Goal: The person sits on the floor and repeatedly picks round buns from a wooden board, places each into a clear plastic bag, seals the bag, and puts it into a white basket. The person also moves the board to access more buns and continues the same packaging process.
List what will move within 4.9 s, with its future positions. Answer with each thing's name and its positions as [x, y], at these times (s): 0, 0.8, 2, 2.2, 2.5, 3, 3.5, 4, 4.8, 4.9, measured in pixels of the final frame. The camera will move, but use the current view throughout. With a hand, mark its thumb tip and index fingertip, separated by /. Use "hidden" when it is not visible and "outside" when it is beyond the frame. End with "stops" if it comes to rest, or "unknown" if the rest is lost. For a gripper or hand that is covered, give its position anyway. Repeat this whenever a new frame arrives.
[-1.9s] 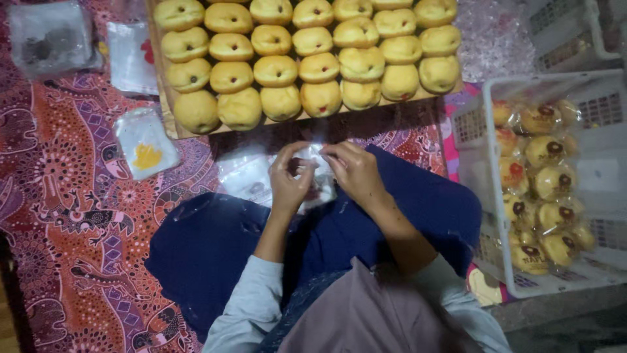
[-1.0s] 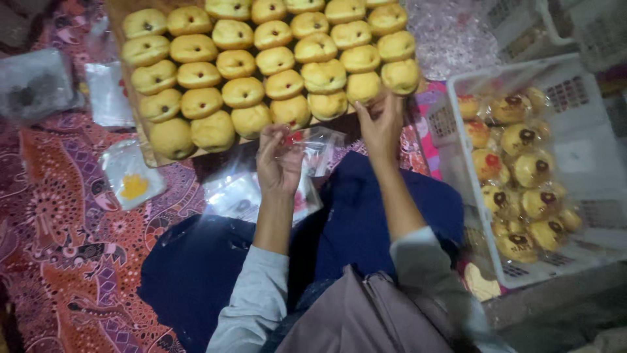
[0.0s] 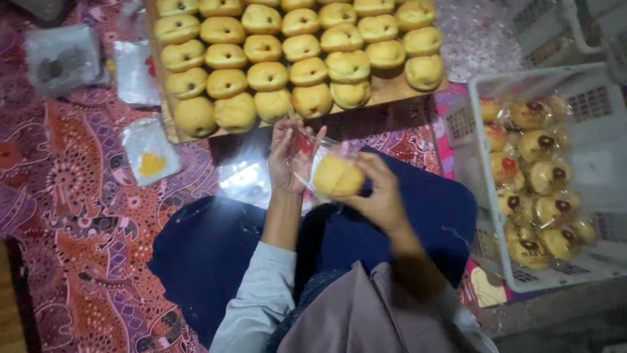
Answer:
round yellow bun: [337, 176] [334, 71] [283, 118] [245, 178] [233, 276] [232, 283] [238, 273] [226, 246] [340, 180] [340, 180]
clear plastic bag with red logo: [318, 162] [285, 146] [287, 119] [246, 181] [223, 272] [221, 284] [229, 275] [223, 246] [340, 183] [340, 183]
left hand: [288, 130]/[287, 124] [265, 130]/[264, 127] [306, 168]/[266, 136] [290, 214]/[272, 187] [207, 252]/[217, 248] [217, 270]/[221, 263] [194, 273]/[212, 255] [210, 258]/[217, 261] [295, 181]/[294, 170] [297, 183]/[297, 177]
right hand: [339, 193]/[347, 159] [303, 156]/[301, 145] [292, 143]/[298, 107] [272, 191]/[265, 156] [246, 250]/[255, 243] [240, 233]/[230, 220] [260, 253]/[247, 240] [260, 220]/[257, 226] [355, 165]/[357, 160] [348, 162]/[352, 149]

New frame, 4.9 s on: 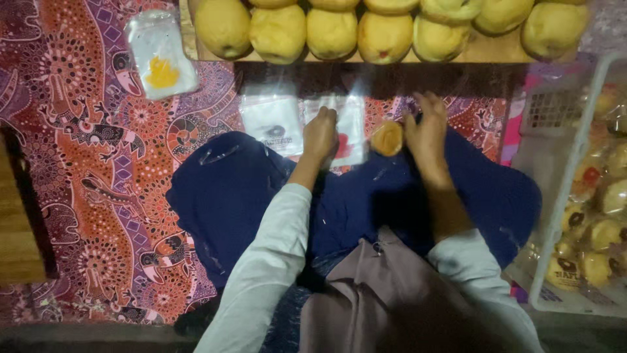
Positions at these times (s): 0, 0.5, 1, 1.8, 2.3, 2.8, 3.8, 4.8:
round yellow bun: [504, 14] [504, 14] [504, 14] [390, 117] [397, 114] [263, 232] [277, 227] [397, 135]
clear plastic bag with red logo: [339, 130] [335, 128] [382, 133] [387, 123] [391, 120] [264, 219] [278, 223] [393, 135]
left hand: [331, 126]/[333, 119] [313, 117]/[302, 94] [355, 107]/[344, 79] [333, 100]/[361, 72] [347, 172]/[349, 161] [238, 193]/[244, 187] [247, 197]/[264, 190] [334, 122]/[335, 110]
right hand: [401, 114]/[409, 99] [348, 136]/[354, 116] [370, 143]/[371, 120] [367, 146]/[409, 109] [336, 137]/[357, 94] [277, 215]/[278, 212] [298, 182]/[280, 180] [418, 120]/[423, 118]

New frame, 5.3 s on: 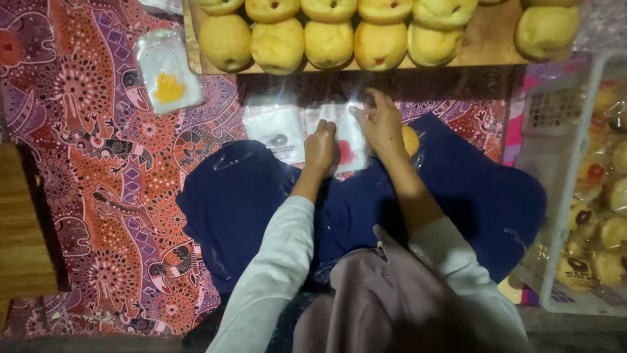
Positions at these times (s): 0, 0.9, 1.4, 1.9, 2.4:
round yellow bun with red filling: [380, 45] [380, 45] [412, 39] [333, 110] [333, 116]
clear plastic bag with red logo: [341, 139] [350, 113] [332, 96] [335, 103] [341, 123]
left hand: [332, 137]/[333, 130] [339, 135]/[319, 107] [295, 90]/[296, 82] [300, 101]/[328, 73] [370, 169]/[370, 155]
right hand: [353, 109]/[370, 90] [344, 150]/[349, 124] [384, 56]/[434, 32] [324, 131]/[357, 85] [336, 126]/[358, 83]

